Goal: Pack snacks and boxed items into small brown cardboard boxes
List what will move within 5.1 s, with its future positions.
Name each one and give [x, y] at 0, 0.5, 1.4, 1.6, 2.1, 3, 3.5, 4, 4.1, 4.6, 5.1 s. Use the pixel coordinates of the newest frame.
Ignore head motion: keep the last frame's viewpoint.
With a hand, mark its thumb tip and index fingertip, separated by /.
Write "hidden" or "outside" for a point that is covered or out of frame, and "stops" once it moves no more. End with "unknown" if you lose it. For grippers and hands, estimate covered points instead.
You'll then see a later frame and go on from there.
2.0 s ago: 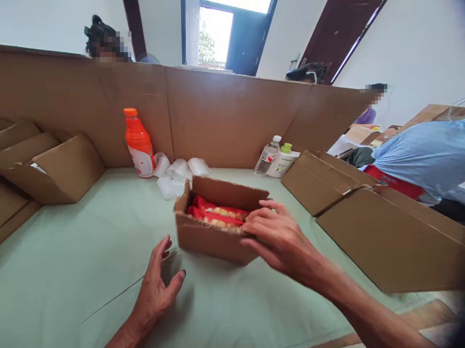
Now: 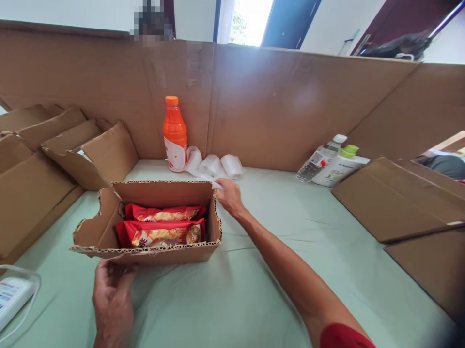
cardboard box with red snack packets: [154, 224] [144, 230] [201, 210] [208, 210] stops
bubble wrap sheet: [212, 183] [247, 243] [243, 262] [243, 262] [252, 265] [253, 309] [255, 308] [252, 300] [255, 304] [249, 312] [248, 333]
left hand: [134, 261]/[121, 253] [135, 263]/[118, 253] [173, 242]/[165, 223] [178, 243]/[169, 223] [184, 290]/[185, 256] [227, 321]/[232, 280] outside/[240, 321] [232, 332]/[238, 300] outside/[245, 323] [232, 331]/[237, 298] [224, 325]/[226, 294]
right hand: [216, 190]/[212, 186] [263, 256]/[257, 242] [230, 229]/[229, 211] [247, 235]/[244, 219] [247, 309]/[247, 314] outside outside outside/[251, 336] outside/[254, 336] outside/[253, 338] outside/[255, 340]

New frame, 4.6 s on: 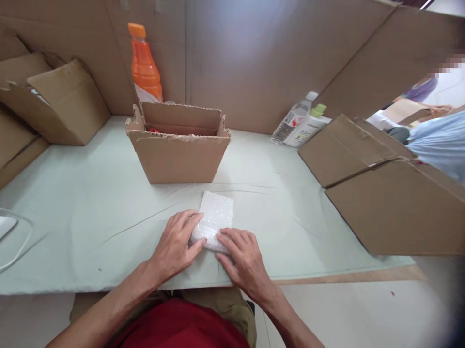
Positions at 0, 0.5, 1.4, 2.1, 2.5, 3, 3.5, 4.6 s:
cardboard box with red snack packets: [179, 145] [179, 145] [179, 145] [183, 142] [179, 140] [176, 141] [204, 148] [52, 158]
bubble wrap sheet: [214, 222] [211, 234] [208, 235] [251, 129] [179, 153] [177, 145] hidden hidden
left hand: [200, 236]/[206, 216] [195, 233]/[198, 215] [202, 241]/[203, 209] [150, 170]/[151, 148] [147, 170]/[145, 144] [143, 162]/[115, 134] [176, 175]/[164, 155] [58, 202]/[18, 196]
right hand: [221, 251]/[216, 239] [218, 253]/[217, 238] [213, 243]/[208, 231] [244, 145]/[249, 133] [195, 153]/[195, 159] [209, 123]/[202, 127] [220, 166]/[225, 160] [84, 170]/[89, 145]

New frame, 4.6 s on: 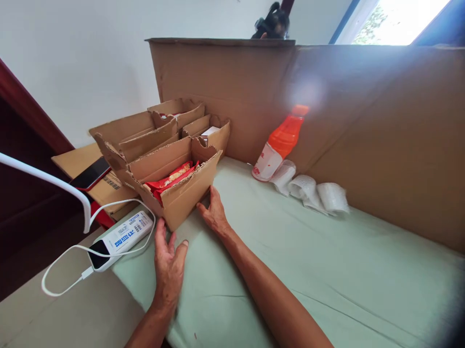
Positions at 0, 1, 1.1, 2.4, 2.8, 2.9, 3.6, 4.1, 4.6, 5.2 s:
cardboard box with white carton: hidden hidden hidden hidden hidden hidden [357, 301] [315, 238] [305, 235] [338, 253]
bubble wrap sheet: [333, 198] [333, 198] [333, 198] [333, 198] [333, 198] [333, 198] [333, 198] [333, 198] [360, 241] outside
left hand: [182, 237]/[163, 217] [196, 235]/[174, 214] [200, 243]/[185, 222] outside outside/[329, 333] outside/[324, 315] [282, 298]/[277, 273] [269, 255]/[255, 236] [265, 254]/[251, 238] [276, 270]/[263, 231]
right hand: [197, 205]/[207, 183] [180, 223]/[184, 207] [184, 241]/[184, 222] unknown

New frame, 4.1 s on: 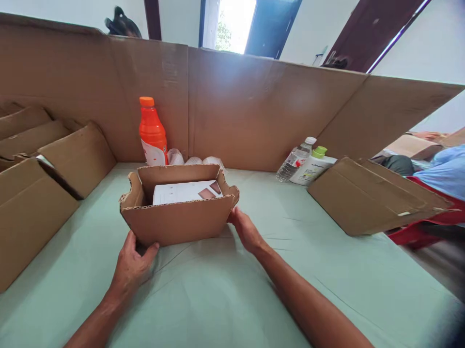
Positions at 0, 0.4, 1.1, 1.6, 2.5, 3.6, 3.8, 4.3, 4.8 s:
bubble wrap sheet: [213, 162] [224, 187] [261, 265] outside outside [247, 277] [247, 274] [243, 320] [233, 321]
left hand: [157, 239]/[148, 229] [157, 240]/[148, 232] [148, 253]/[129, 225] [192, 347]/[184, 287] outside/[198, 312] outside/[215, 321] outside/[208, 319] outside outside

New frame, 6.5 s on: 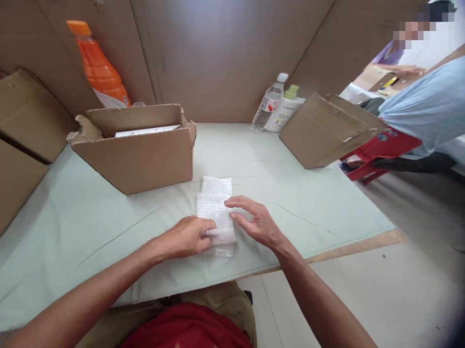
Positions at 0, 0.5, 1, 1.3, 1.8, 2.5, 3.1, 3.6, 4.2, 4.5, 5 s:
bubble wrap sheet: [217, 215] [216, 213] [217, 206] [218, 211] [220, 204] [219, 222] [211, 221] [202, 231] [197, 237] [189, 245] [198, 193]
left hand: [204, 240]/[204, 242] [207, 220]/[216, 212] [200, 245]/[214, 231] [200, 235]/[212, 228] [203, 221]/[207, 199] [202, 225]/[209, 207] [204, 235]/[203, 215] [197, 240]/[197, 216] [193, 254]/[199, 240] [180, 265]/[187, 257] [93, 161]/[68, 131]
right hand: [232, 213]/[224, 209] [238, 244]/[229, 236] [223, 240]/[214, 240] [226, 237]/[222, 237] [222, 232]/[214, 222] [229, 233]/[222, 225] [221, 232]/[219, 219] [206, 246]/[206, 223] [194, 231]/[191, 214] [186, 253]/[178, 238] [194, 187]/[194, 181]

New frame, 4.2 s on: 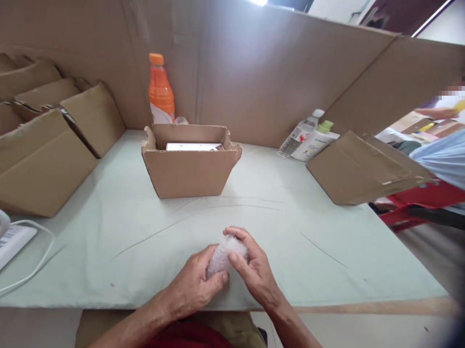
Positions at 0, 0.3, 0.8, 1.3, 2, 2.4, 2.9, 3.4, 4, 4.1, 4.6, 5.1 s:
cardboard box with white carton: [190, 160] [190, 160] [190, 160] [187, 155] [176, 157] [173, 156] [170, 153] [201, 159] [140, 150] [130, 144] [123, 125] [119, 120]
bubble wrap sheet: [227, 257] [220, 264] [237, 214] [192, 122] [165, 143] [164, 145] [169, 147] [169, 147] hidden hidden hidden hidden
left hand: [223, 274]/[227, 260] [210, 283]/[216, 276] [158, 170]/[150, 144] [148, 161]/[142, 144] [146, 161]/[136, 145] [146, 161]/[135, 145] [147, 164]/[119, 138] [175, 169]/[168, 156] [141, 193]/[122, 172] [143, 191]/[127, 172] [131, 166]/[127, 157] [136, 175]/[132, 159]
right hand: [231, 251]/[225, 232] [225, 273]/[213, 255] [241, 208]/[237, 202] [187, 110]/[194, 114] [159, 134]/[162, 132] [154, 145]/[165, 145] [177, 128]/[180, 128] [225, 169]/[226, 166] [163, 153]/[169, 139] [151, 161]/[155, 147] [132, 161]/[142, 145] [128, 152]/[137, 144]

